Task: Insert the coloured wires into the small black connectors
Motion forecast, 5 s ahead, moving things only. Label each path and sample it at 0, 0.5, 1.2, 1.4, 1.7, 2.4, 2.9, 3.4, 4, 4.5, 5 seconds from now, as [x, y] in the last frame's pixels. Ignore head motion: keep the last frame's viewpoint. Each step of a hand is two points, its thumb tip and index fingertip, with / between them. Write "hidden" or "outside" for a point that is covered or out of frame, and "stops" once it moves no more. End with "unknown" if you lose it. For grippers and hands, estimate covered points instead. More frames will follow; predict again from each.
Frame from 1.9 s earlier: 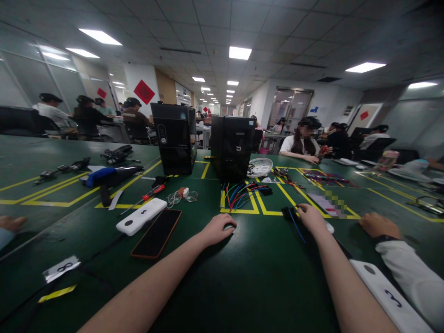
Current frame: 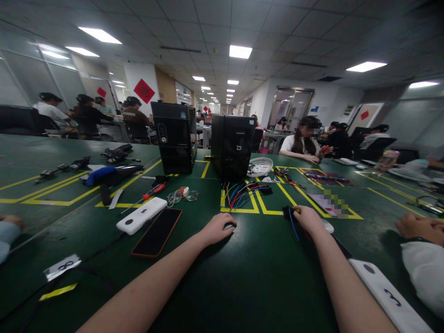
small black connector: [287, 212] [286, 211] [228, 228] [225, 230] [224, 229] [226, 219] [228, 217] [226, 217] [229, 220] [226, 222] [227, 224]
green wire: hidden [295, 232] [261, 229] [261, 229] [262, 228] [261, 228] [261, 218] [261, 219] [261, 221] [233, 238] [233, 238]
blue wire: [294, 227] [292, 227] hidden hidden hidden [262, 221] [247, 227] [230, 233] stops
left hand: [234, 228]/[237, 226] [234, 229]/[237, 226] [227, 213]/[229, 216] [227, 214]/[229, 216] [228, 213]/[230, 215] [229, 222]/[234, 213] [229, 222]/[231, 213] [227, 219]/[228, 210] [229, 222]/[231, 212] [232, 228]/[234, 212] [233, 229]/[232, 222]
right hand: [295, 212]/[292, 209] [291, 213]/[288, 214] [235, 230]/[228, 218] [234, 230]/[227, 223] [231, 229]/[228, 224] [232, 222]/[228, 218] [237, 214]/[233, 213] [234, 219]/[230, 215] [240, 213]/[237, 213] [235, 219]/[232, 217] [234, 219]/[232, 219]

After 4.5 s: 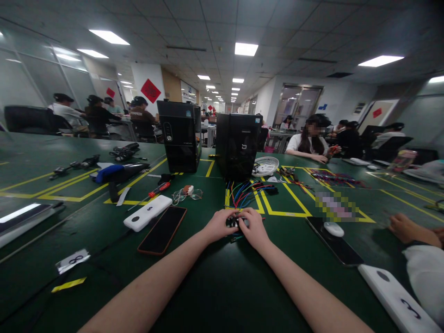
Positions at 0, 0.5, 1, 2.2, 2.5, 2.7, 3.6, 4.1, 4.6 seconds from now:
small black connector: [232, 222] [232, 224] [237, 225] [237, 223] [255, 211] [292, 205] [293, 211] [289, 210] [289, 210]
left hand: [237, 228]/[239, 212] [239, 230]/[237, 222] [239, 232]/[238, 220] [239, 232]/[241, 216] [238, 228]/[241, 212] [238, 227]/[241, 218] [237, 227]/[240, 223] stops
right hand: [241, 219]/[237, 217] [239, 219]/[237, 219] [246, 209]/[245, 210] [242, 228]/[244, 219] [257, 213]/[265, 215] [290, 205]/[299, 212] [299, 208]/[297, 204] [295, 209]/[293, 206] [294, 209]/[291, 204]

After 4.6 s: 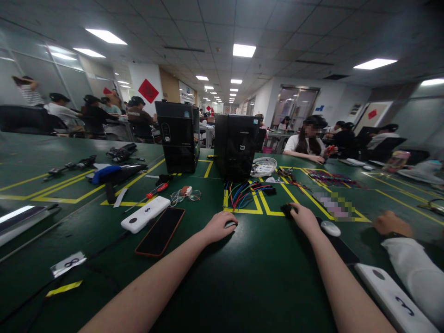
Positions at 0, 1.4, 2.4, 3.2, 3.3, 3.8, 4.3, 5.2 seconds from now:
small black connector: [287, 210] [290, 211] [290, 211] [290, 211] [290, 211] [290, 211] [288, 210] [242, 224]
green wire: [306, 229] [306, 229] [306, 229] [306, 229] [306, 229] [306, 229] [299, 232] [283, 240]
red wire: hidden hidden [304, 240] [313, 237] [313, 237] hidden hidden [274, 229]
left hand: [236, 227]/[238, 224] [235, 227]/[238, 224] [235, 227]/[238, 225] [235, 227]/[238, 225] [235, 227]/[238, 224] [235, 227]/[238, 224] [235, 227]/[238, 224] [237, 232]/[238, 214]
right hand: [292, 209]/[288, 204] [300, 211]/[296, 209] [297, 212]/[293, 213] [302, 208]/[304, 210] [301, 212]/[300, 215] [298, 200]/[295, 200] [295, 204]/[292, 204] [247, 225]/[243, 215]

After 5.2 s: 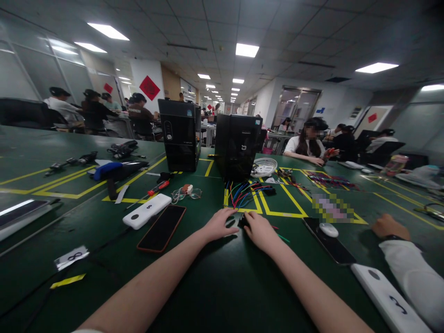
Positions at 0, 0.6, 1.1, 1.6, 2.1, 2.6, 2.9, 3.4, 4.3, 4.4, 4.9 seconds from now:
small black connector: [243, 222] [230, 217] stops
green wire: [283, 239] [265, 220] [264, 219] [268, 221] hidden hidden hidden hidden [239, 235] stops
red wire: [274, 228] hidden hidden hidden hidden hidden hidden hidden [241, 240] [240, 240] [236, 239]
right hand: [247, 224]/[244, 214] [235, 218]/[232, 218] [238, 223]/[236, 222] [242, 218]/[239, 218] [240, 223]/[237, 224] [236, 215]/[235, 214] [238, 213]/[235, 214] [238, 214]/[236, 216] [250, 239]/[243, 231] [250, 241]/[246, 236] [245, 235]/[242, 235]

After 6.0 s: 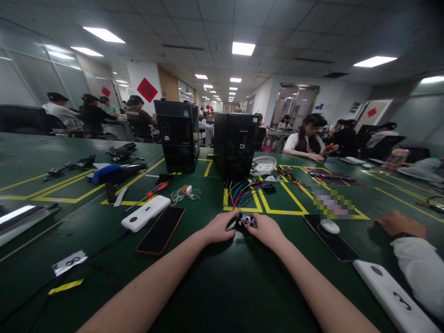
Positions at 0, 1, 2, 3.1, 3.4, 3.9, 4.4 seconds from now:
small black connector: [246, 221] [292, 210] stops
left hand: [234, 232]/[241, 211] [238, 234]/[244, 226] stops
right hand: [247, 225]/[251, 221] [300, 207]/[300, 207] [294, 207]/[292, 204] [292, 207]/[289, 205] [292, 207]/[290, 206] [299, 207]/[297, 209] [301, 212]/[298, 210]

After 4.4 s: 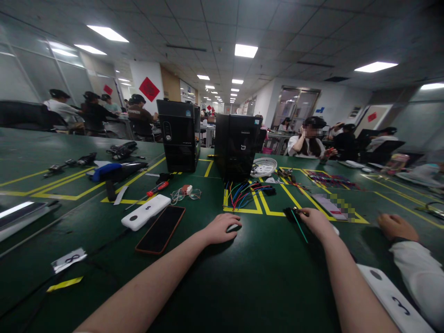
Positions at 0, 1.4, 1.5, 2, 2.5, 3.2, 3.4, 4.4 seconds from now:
small black connector: [290, 214] [290, 214] [290, 214] [291, 213] [233, 224] [227, 222] stops
green wire: [300, 227] [300, 227] [300, 227] [293, 223] [244, 230] [259, 223] [259, 223] [262, 225]
left hand: [238, 234]/[243, 226] [238, 234]/[243, 226] [238, 234]/[243, 226] [238, 234]/[243, 226] [239, 233]/[240, 216] [230, 228]/[236, 209] stops
right hand: [300, 214]/[297, 212] [302, 211]/[301, 207] [301, 212]/[300, 208] [299, 214]/[296, 214] [245, 224]/[236, 219] [229, 233]/[225, 218] [229, 232]/[225, 218] [230, 232]/[228, 219]

